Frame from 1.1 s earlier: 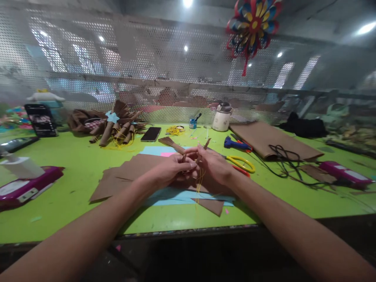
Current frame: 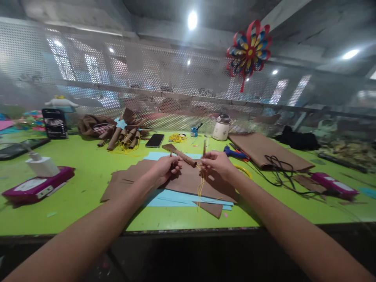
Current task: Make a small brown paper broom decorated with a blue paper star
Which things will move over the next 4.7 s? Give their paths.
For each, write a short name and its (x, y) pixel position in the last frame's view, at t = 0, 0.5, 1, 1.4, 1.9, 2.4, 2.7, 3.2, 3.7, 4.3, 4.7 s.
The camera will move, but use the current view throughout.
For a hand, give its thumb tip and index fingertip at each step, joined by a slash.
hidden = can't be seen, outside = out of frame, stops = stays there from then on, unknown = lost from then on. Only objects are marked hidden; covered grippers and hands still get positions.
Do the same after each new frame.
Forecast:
brown paper broom with yellow string: (182, 156) (181, 155) (183, 147) (183, 145) (187, 140) (188, 139) (193, 143) (203, 148) (200, 147) (190, 146) (189, 147)
small fringed brown paper piece: (204, 149) hidden hidden hidden (179, 149) (180, 148) (184, 150) (189, 154) (188, 155) (181, 151) (180, 151)
small fringed brown paper piece: (172, 157) (171, 154) (171, 159) (169, 152) (175, 153) (175, 151) (178, 154) (183, 158) (183, 158) (176, 154) (175, 154)
left hand: (182, 158)/(182, 161) (180, 155)/(181, 160) (178, 154)/(178, 157) (178, 149)/(179, 152) (187, 150)/(193, 156) (188, 151)/(188, 154) (192, 155)/(192, 158) (197, 162)/(198, 163) (196, 161)/(197, 164) (188, 155)/(191, 159) (188, 155)/(191, 160)
right hand: (200, 161)/(202, 161) (188, 157)/(193, 166) (192, 155)/(196, 162) (193, 162)/(197, 170) (188, 166)/(186, 173) (188, 167)/(192, 176) (199, 153)/(199, 158) (201, 152)/(199, 156) (206, 146)/(204, 153) (234, 153)/(232, 153) unknown

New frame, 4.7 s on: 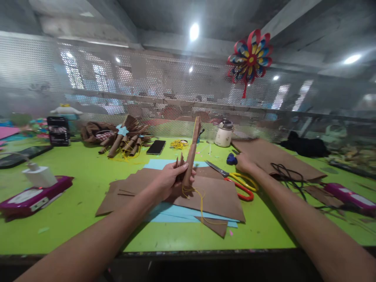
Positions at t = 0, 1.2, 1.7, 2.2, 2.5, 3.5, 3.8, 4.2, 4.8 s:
brown paper broom with yellow string: (192, 156) (192, 155) (192, 155) (193, 154) (192, 155) (191, 154) (191, 154) (200, 150) (198, 154)
blue hot glue gun: hidden (219, 158) (219, 159) (219, 159) (218, 160) (232, 153) (233, 164) (245, 174) (245, 174)
small fringed brown paper piece: (182, 161) (182, 161) (182, 161) (182, 160) (181, 160) (181, 160) (181, 160) (186, 161) (192, 165)
small fringed brown paper piece: (177, 164) (178, 164) (178, 164) (178, 163) (178, 164) (177, 162) (177, 163) (182, 168) (185, 165)

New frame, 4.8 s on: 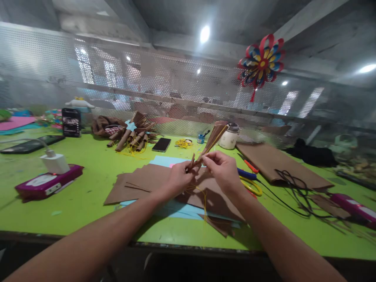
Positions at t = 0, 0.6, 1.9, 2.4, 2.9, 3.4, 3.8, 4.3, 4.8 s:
small fringed brown paper piece: (199, 162) (200, 163) (217, 155) (215, 155) (216, 154) (216, 153) stops
right hand: (203, 158)/(203, 161) (191, 169)/(194, 164) (212, 159)/(209, 159) (212, 159)/(209, 160) (212, 159)/(208, 160) (213, 158)/(209, 159) (213, 155)/(209, 156) (206, 164)/(208, 158) (206, 164)/(209, 157)

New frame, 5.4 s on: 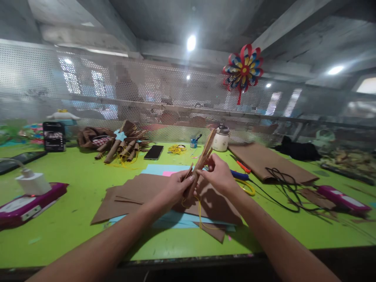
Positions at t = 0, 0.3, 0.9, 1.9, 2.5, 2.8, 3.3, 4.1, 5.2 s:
brown paper broom with yellow string: (201, 162) (198, 162) (196, 161) (196, 161) (202, 158) (200, 157) (190, 158) stops
blue hot glue gun: (239, 175) (239, 175) (239, 175) (239, 175) (239, 175) (239, 175) (239, 175) hidden (214, 163)
small fringed brown paper piece: (207, 157) hidden hidden (192, 153) (194, 150) (193, 152) (186, 150) hidden hidden
small fringed brown paper piece: (189, 172) (187, 170) (186, 168) (186, 165) (180, 166) (189, 170) (179, 167) stops
left hand: (198, 176)/(199, 178) (196, 175)/(198, 176) (195, 173)/(197, 176) (192, 171)/(197, 176) (191, 169)/(191, 173) (197, 173)/(200, 175) (189, 168)/(188, 174) (184, 166)/(186, 171) (185, 168)/(189, 172)
right hand: (199, 169)/(207, 166) (198, 169)/(208, 164) (207, 171)/(208, 166) (194, 169)/(191, 173) (198, 164)/(199, 165) (193, 166)/(198, 168) (201, 161)/(203, 167) unknown

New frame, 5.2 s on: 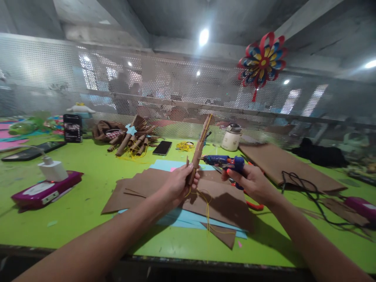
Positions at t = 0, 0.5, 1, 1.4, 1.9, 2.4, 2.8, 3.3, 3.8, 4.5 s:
brown paper broom with yellow string: (197, 154) (199, 154) (198, 154) (199, 154) (198, 154) (197, 154) (197, 153) (200, 153) (216, 157) hidden
blue hot glue gun: (227, 162) (227, 162) (227, 162) (228, 162) (227, 163) (227, 163) (233, 165) (238, 173) (259, 180) (259, 180)
small fringed brown paper piece: (187, 162) (188, 162) (188, 162) (188, 162) (187, 162) (186, 163) (187, 162) (188, 163) (195, 166) (207, 170)
left hand: (194, 166)/(198, 170) (195, 166)/(199, 170) (195, 165)/(199, 169) (196, 165)/(200, 169) (195, 165)/(199, 169) (194, 165)/(199, 169) (193, 165)/(198, 168) (197, 164)/(196, 170) (198, 173)/(203, 172) unknown
right hand: (229, 172)/(226, 178) (229, 171)/(227, 179) (229, 172)/(229, 179) (229, 171)/(228, 178) (228, 173)/(227, 180) (228, 173)/(228, 177) (235, 171)/(233, 167) (235, 165)/(233, 165) (199, 169)/(199, 166) (217, 162)/(219, 166)

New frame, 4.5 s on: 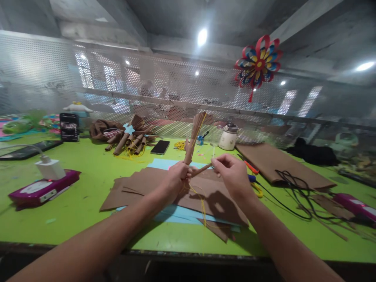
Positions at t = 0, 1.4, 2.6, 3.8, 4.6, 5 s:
brown paper broom with yellow string: hidden (197, 151) (202, 153) (207, 156) stops
small fringed brown paper piece: (203, 168) (209, 162) (217, 157) (220, 155) (217, 157) (212, 162)
right hand: (212, 160)/(214, 165) (206, 165)/(205, 171) (212, 161)/(210, 161) (213, 161)/(213, 161) (211, 163)/(209, 163) (210, 166)/(206, 167)

